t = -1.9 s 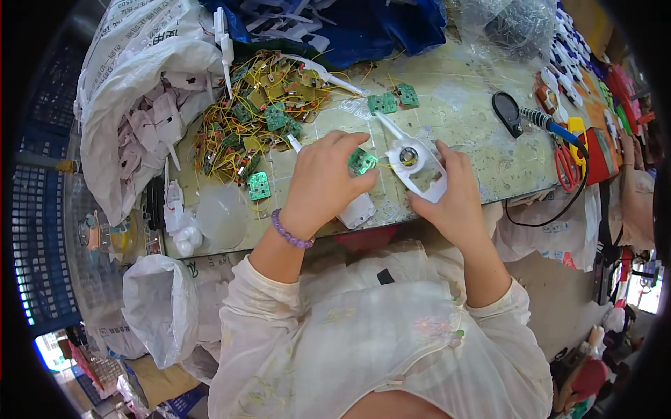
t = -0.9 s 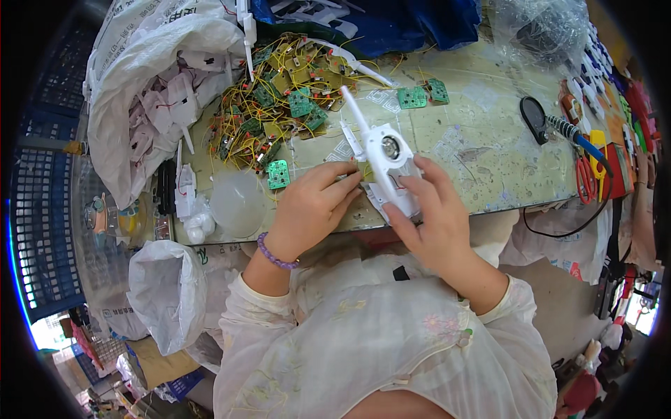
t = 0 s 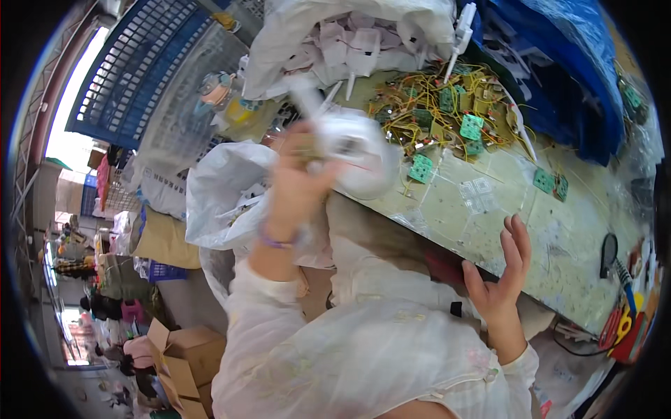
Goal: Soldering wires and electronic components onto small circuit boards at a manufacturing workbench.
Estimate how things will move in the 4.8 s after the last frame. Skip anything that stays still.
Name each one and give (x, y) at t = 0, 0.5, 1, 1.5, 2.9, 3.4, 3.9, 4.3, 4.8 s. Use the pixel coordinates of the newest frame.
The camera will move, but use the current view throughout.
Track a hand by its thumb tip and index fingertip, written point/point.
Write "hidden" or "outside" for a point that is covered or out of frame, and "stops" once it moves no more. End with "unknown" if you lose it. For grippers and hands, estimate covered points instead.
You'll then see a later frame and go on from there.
white plastic back shell with battery wires: hidden hidden (353, 43) (444, 176) (494, 248) (494, 248) (494, 248) (493, 236) (492, 225)
small green circuit board: (561, 188) (561, 188) (561, 188) (561, 188) (534, 227) (525, 214) (525, 223) (523, 237) (528, 236)
left hand: (342, 164)/(318, 123) (225, 196)/(226, 183) (355, 73)/(355, 52) (423, 165)/(435, 147) (527, 249)/(544, 210) (519, 226)/(532, 195) (514, 231)/(535, 212) (476, 247)/(475, 204) (477, 255)/(503, 219)
right hand: (466, 261)/(507, 229) (476, 264)/(495, 239) (484, 257)/(494, 242) (486, 256)/(499, 236) (553, 229)/(546, 214) (542, 238)/(554, 229) (537, 227)/(534, 213) (536, 239)/(542, 231) (508, 254)/(513, 241)

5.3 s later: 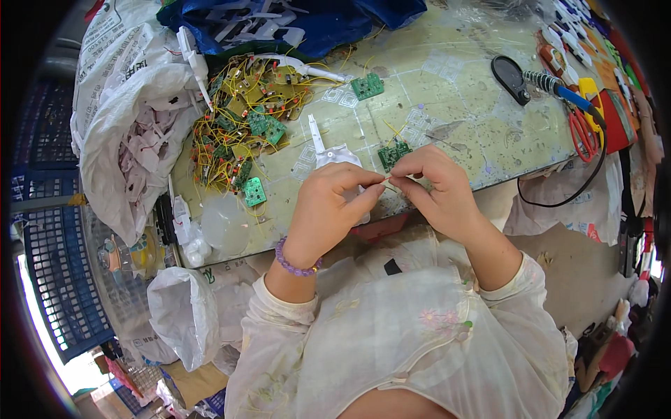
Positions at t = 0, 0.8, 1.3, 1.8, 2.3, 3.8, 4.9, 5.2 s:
blue-handled soldering iron: (563, 92) (563, 92) (570, 91) (551, 172) (484, 201) (462, 205) (454, 207) (453, 207)
left hand: (378, 191)/(375, 181) (368, 179)/(366, 174) (367, 174)/(362, 173) (380, 175)/(376, 173) (376, 177)/(375, 175) stops
right hand: (400, 182)/(395, 172) (396, 174)/(405, 151) (559, 90)/(571, 103) (601, 196)/(582, 176) (503, 228)/(508, 218) (470, 233)/(480, 220) (460, 241)/(471, 227) (458, 242)/(470, 230)

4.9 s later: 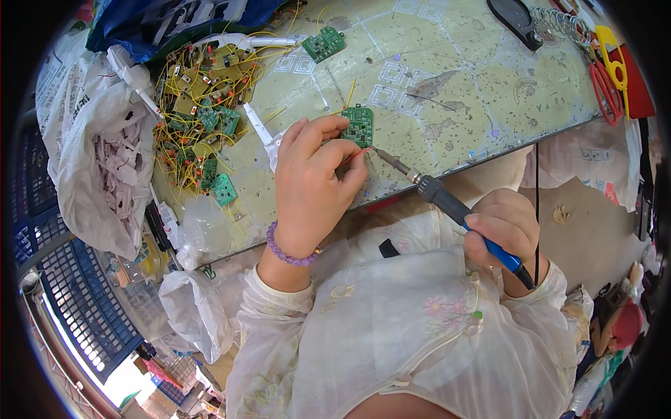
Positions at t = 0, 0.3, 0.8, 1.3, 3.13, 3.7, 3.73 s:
blue-handled soldering iron: (446, 201) (443, 201) (450, 203) (477, 186) (452, 193) stops
right hand: (460, 229)/(472, 217) (457, 230)/(471, 222) (462, 232)/(475, 223) (490, 217)/(502, 203) (467, 219)/(479, 208) (461, 224)/(471, 212) (461, 225)/(473, 213)

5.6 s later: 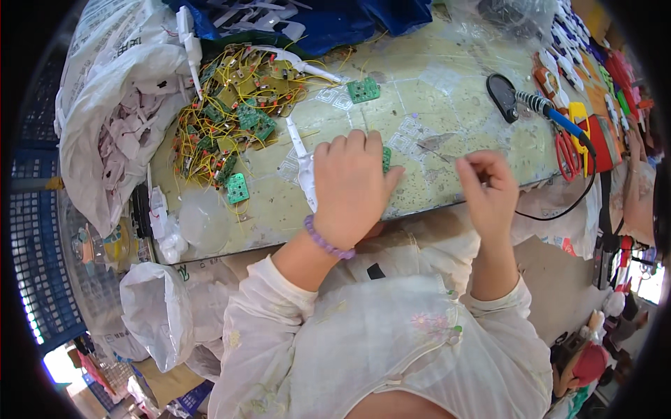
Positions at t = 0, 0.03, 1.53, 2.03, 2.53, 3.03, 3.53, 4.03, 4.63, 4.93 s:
blue-handled soldering iron: (556, 116) (556, 116) (556, 116) (556, 116) (556, 116) (556, 116) (571, 118) (496, 219) (457, 199) (454, 196)
white plastic front shell with speaker: hidden hidden hidden hidden (386, 84) (397, 165) stops
left hand: (389, 171)/(376, 144) (390, 171)/(376, 144) (287, 153)/(284, 135) (298, 151)/(294, 147) (290, 147)/(287, 141) (360, 176)/(359, 170) (369, 173)/(369, 167) (376, 168)/(376, 168) stops
right hand: (466, 161)/(472, 158) (455, 164)/(460, 159) (272, 102)/(272, 95) (281, 13)/(292, 12) (415, 19)/(400, 20) (418, 93)/(414, 83) (563, 114)/(565, 114) (511, 244)/(520, 230) (465, 228)/(476, 217) (464, 224)/(474, 214)

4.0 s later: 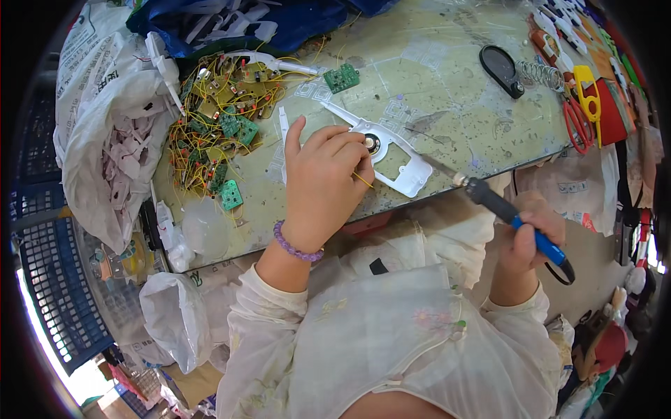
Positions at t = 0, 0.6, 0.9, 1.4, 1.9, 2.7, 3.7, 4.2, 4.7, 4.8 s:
blue-handled soldering iron: (496, 204) (445, 184) (440, 181) (438, 175) (434, 184) (483, 184) (462, 184) (445, 176) (438, 175) (436, 173)
left hand: (363, 158)/(363, 157) (363, 155)/(364, 155) (365, 156)/(365, 156) (365, 157)/(367, 156) (365, 156)/(366, 155) (350, 165)/(359, 146) (367, 158)/(368, 158) stops
right hand: (518, 230)/(527, 213) (464, 215)/(474, 202) (462, 211)/(471, 200) (464, 199)/(473, 191) (459, 209)/(461, 200) (499, 215)/(510, 203) (477, 215)/(485, 204) (461, 211)/(471, 201) stops

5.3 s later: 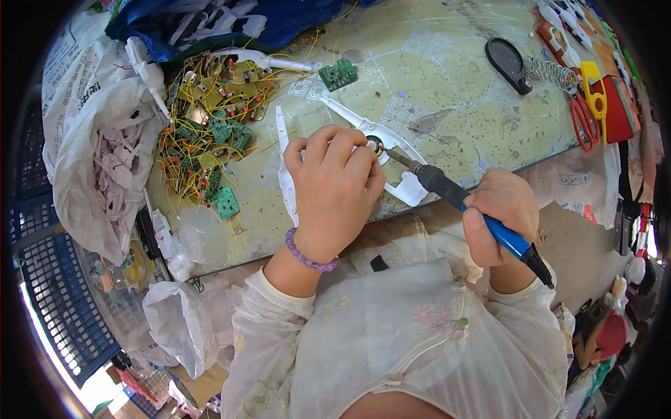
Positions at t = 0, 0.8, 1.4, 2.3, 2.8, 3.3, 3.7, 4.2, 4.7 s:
white plastic back shell with battery wires: (288, 184) (288, 184) (288, 184) (288, 184) (288, 184) (311, 219) (163, 277) hidden hidden
small green circuit board: hidden hidden (330, 149) (309, 137) (303, 163) (306, 159) (156, 274) hidden hidden
blue-handled soldering iron: (446, 189) (624, 167) (585, 100) stops
white plastic front shell with speaker: (387, 155) (387, 155) (383, 153) (386, 142) (322, 188) (335, 184) (164, 258) hidden hidden
left hand: (368, 160)/(368, 160) (371, 164)/(370, 153) (433, 218)/(430, 193) (321, 133)/(313, 116) (305, 167)/(296, 151) (340, 177)/(299, 158) (183, 281)/(154, 251) (191, 326)/(182, 309) (140, 175)/(118, 153)
right hand: (467, 210)/(473, 201) (635, 195)/(635, 190) (569, 95)/(571, 95) (400, 144)/(400, 114) (316, 234)/(306, 190) (354, 188)/(357, 150) (353, 209)/(339, 162) (365, 205)/(348, 188) (368, 201)/(360, 194)

